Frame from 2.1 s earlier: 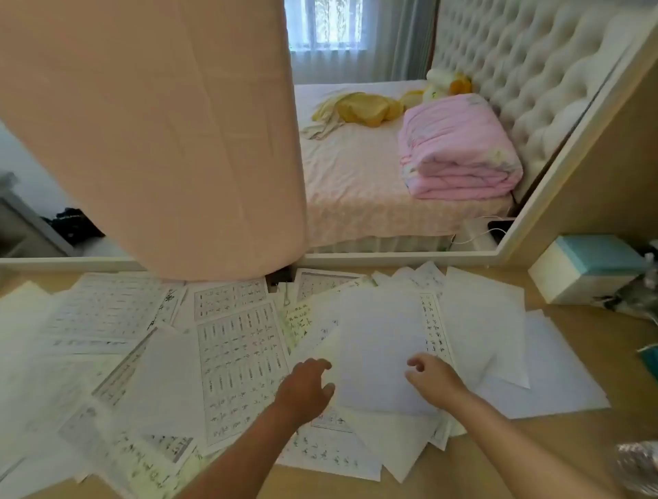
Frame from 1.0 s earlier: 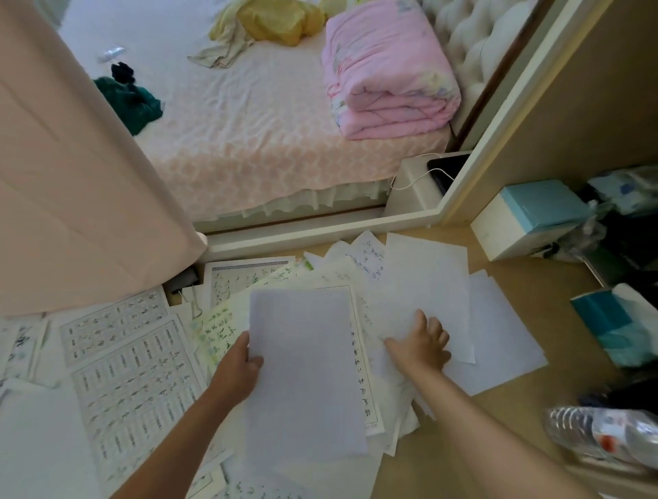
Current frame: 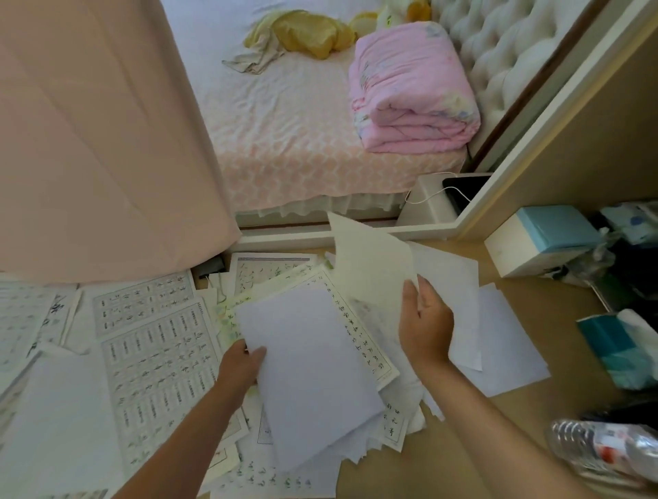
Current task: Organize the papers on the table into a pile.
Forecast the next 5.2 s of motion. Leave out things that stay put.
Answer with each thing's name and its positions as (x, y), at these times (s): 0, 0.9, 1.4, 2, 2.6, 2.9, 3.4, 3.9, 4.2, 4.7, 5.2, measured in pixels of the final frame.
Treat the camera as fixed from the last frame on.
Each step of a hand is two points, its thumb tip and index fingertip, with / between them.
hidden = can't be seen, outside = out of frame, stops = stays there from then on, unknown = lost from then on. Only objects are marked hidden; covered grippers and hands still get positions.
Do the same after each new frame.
stack of papers: (311, 368) (306, 369) (367, 355) (370, 371) (376, 338) (354, 350) (349, 360) (344, 374) (329, 367) (284, 383) (261, 408)
cream calligraphy sheet: (372, 270) (302, 356) (364, 335) (369, 353) (375, 321) (353, 327) (349, 339) (351, 358) (320, 347) (276, 360) (256, 369)
white sheet with printed boxes: hidden hidden (289, 431) (289, 431) (296, 383) (296, 395) (285, 383) (251, 376) (241, 382) (181, 373) (208, 363)
left hand: (262, 349)/(262, 345) (268, 346)/(258, 330) (285, 363)/(252, 323) (247, 348)/(250, 340) (255, 334)/(247, 317) (285, 363)/(261, 344) (281, 347)/(284, 356) (233, 362)/(236, 374) (210, 371)/(207, 374) (139, 353)/(141, 358) (239, 355)/(246, 346)
right hand: (409, 284)/(404, 276) (340, 352)/(364, 319) (396, 334)/(392, 325) (401, 334)/(400, 339) (404, 319)/(410, 312) (386, 325)/(386, 315) (378, 334)/(386, 321) (389, 356)/(385, 348) (358, 341)/(360, 332) (325, 360)/(327, 319) (227, 339)/(239, 328)

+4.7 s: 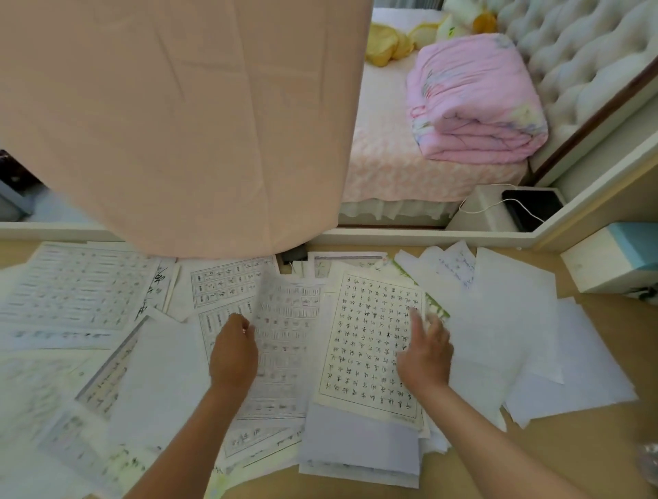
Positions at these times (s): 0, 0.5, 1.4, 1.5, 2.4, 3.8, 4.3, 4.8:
stack of papers: (368, 370) (364, 390) (374, 382) (376, 376) (355, 372) (406, 336) stops
cream calligraphy sheet: (372, 346) (387, 345) hidden hidden hidden hidden hidden hidden
white sheet with printed boxes: (280, 348) (318, 340) (368, 373) (373, 368) (354, 359) (406, 336) stops
thin off-white sheet: (468, 376) (468, 376) (468, 376) (468, 376) (468, 376) (487, 369) (494, 371) (525, 379)
blank off-white sheet: (516, 309) (516, 309) (516, 309) (516, 309) (516, 309) (536, 314) (543, 292) (543, 292)
left hand: (245, 324)/(247, 329) (357, 333)/(359, 326) (335, 346)/(333, 332) (342, 340)/(337, 325) (295, 364)/(307, 368) (475, 388)/(492, 352) (485, 379)/(508, 346) (500, 357)/(507, 315)
right hand: (410, 353)/(413, 313) (339, 318)/(342, 310) (404, 366)/(406, 355) (406, 363)/(412, 350) (392, 352)/(400, 341) (551, 337)/(575, 331) (534, 342)/(535, 318) (524, 354)/(553, 320)

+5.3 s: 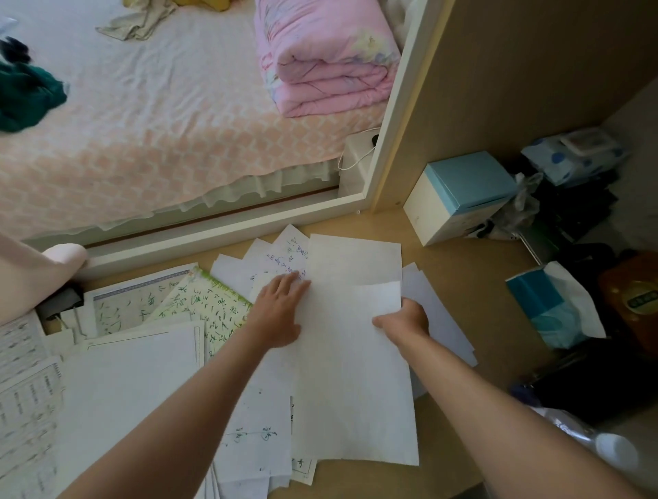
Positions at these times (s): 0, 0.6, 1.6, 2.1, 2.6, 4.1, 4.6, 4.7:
stack of papers: (129, 401) (129, 401) (129, 401) (129, 401) (129, 401) outside outside outside
thin off-white sheet: (355, 372) (375, 335) (340, 321) (336, 378) (349, 400) outside hidden hidden
blank off-white sheet: (355, 264) (334, 287) (346, 300) (336, 374) (351, 396) hidden hidden hidden
left hand: (304, 322)/(306, 273) (284, 264)/(277, 268) (307, 302)/(304, 298) (312, 336)/(315, 314) (333, 352)/(328, 341) outside/(65, 488) outside outside
right hand: (377, 320)/(386, 310) (417, 300)/(414, 297) (374, 300)/(379, 297) (401, 353)/(409, 324) (401, 359)/(417, 323) (158, 484)/(184, 439) (119, 471)/(103, 456) (97, 466)/(77, 439)

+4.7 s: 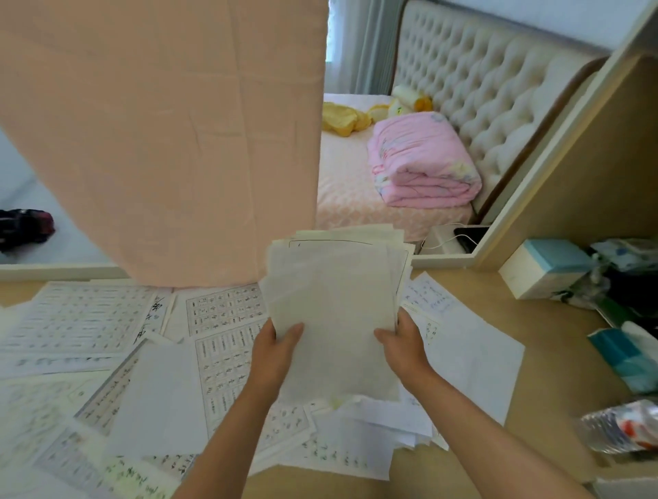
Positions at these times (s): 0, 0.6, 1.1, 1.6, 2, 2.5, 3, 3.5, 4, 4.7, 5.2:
stack of papers: (336, 319) (360, 333) (399, 371) (405, 400) (395, 391) (385, 309) (376, 313) (388, 341) (376, 341) (374, 349) (377, 355)
left hand: (301, 324)/(296, 314) (339, 331)/(287, 294) (333, 353)/(308, 349) (340, 381)/(321, 365) (336, 341)/(334, 346) (369, 293)/(346, 272) (351, 313)/(332, 293) (357, 330)/(354, 320) (345, 327)/(333, 307) (341, 349)/(333, 333) (417, 359)/(413, 337)
right hand: (380, 333)/(375, 315) (394, 337)/(390, 323) (433, 352)/(430, 341) (424, 367)/(419, 346) (417, 355)/(405, 340) (415, 315)/(424, 286) (410, 323)/(410, 296) (425, 349)/(421, 336) (402, 351)/(404, 355) (409, 345)/(406, 340) (475, 368)/(480, 349)

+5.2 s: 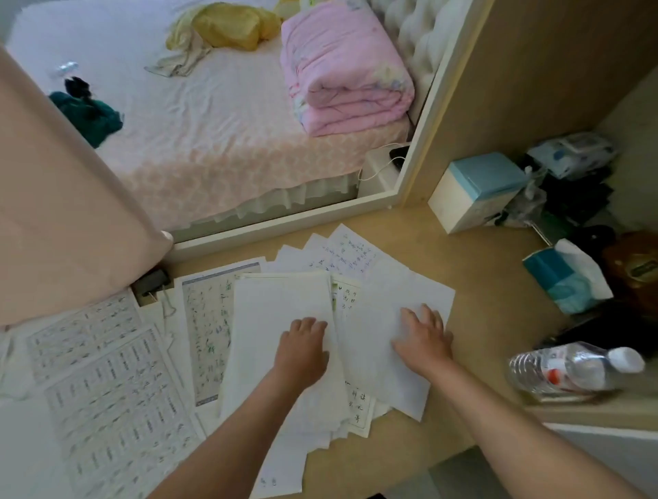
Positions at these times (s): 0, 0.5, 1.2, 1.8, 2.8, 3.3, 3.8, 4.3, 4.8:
stack of papers: (283, 345) (283, 345) (283, 345) (292, 359) (360, 331) stops
blank white sheet: (396, 340) (424, 336) (306, 344) (292, 362) (360, 325) stops
purple-bordered calligraphy sheet: (211, 329) (211, 329) (211, 329) (211, 329) (270, 304) (266, 301) (184, 381) (216, 384) (235, 397)
character grid practice sheet: (118, 422) (118, 422) (118, 422) (118, 422) (118, 422) (118, 422) (118, 422) (146, 427) (170, 423)
left hand: (326, 347)/(323, 319) (407, 339)/(372, 304) (269, 337)/(261, 326) (261, 354)/(241, 341) (271, 331)/(237, 324) (251, 311)/(247, 310) (163, 380)/(127, 355) (107, 402)/(66, 382) (97, 420)/(95, 414)
right hand: (396, 338)/(403, 311) (430, 340)/(443, 317) (353, 340)/(358, 314) (324, 336)/(330, 324) (281, 363)/(267, 331) (285, 345)/(269, 319) (246, 336)/(264, 303) (253, 341)/(255, 338) (270, 347)/(272, 341)

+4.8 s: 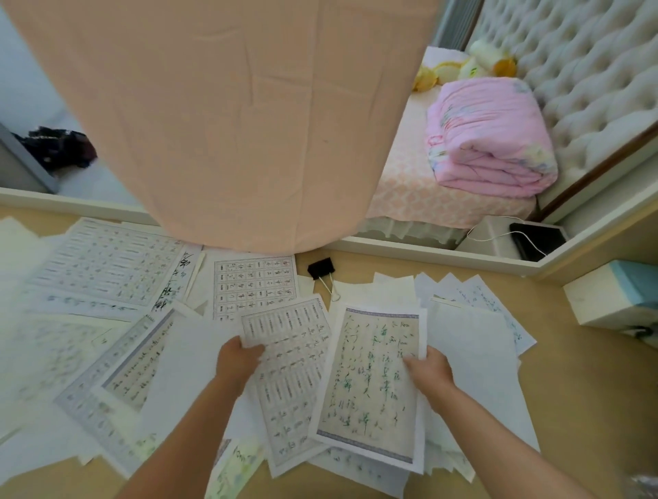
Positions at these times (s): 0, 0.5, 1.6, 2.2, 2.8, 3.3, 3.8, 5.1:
purple-bordered calligraphy sheet: (370, 383) (423, 410) (498, 472) (515, 465) hidden hidden hidden hidden
character grid practice sheet: (290, 379) (346, 351) (473, 382) (472, 374) (472, 374) (472, 374) (472, 374) hidden
blank white sheet: (185, 386) (185, 386) (185, 386) (185, 386) (246, 382) (228, 375) (211, 367) (196, 375)
green floral calligraphy sheet: (234, 468) (234, 468) (234, 468) (234, 468) (234, 468) (234, 468) (202, 465) (88, 449)
left hand: (261, 349)/(255, 343) (320, 325)/(325, 313) (447, 360)/(443, 347) (434, 356)/(407, 325) (231, 366)/(206, 331) (174, 357)/(170, 341) (110, 405)/(73, 397) outside
right hand: (408, 354)/(407, 350) (445, 374)/(443, 371) (533, 391)/(530, 363) (481, 361)/(469, 346) (304, 361)/(313, 336) (265, 360)/(282, 313) (226, 344)/(240, 323) (218, 361)/(218, 351)

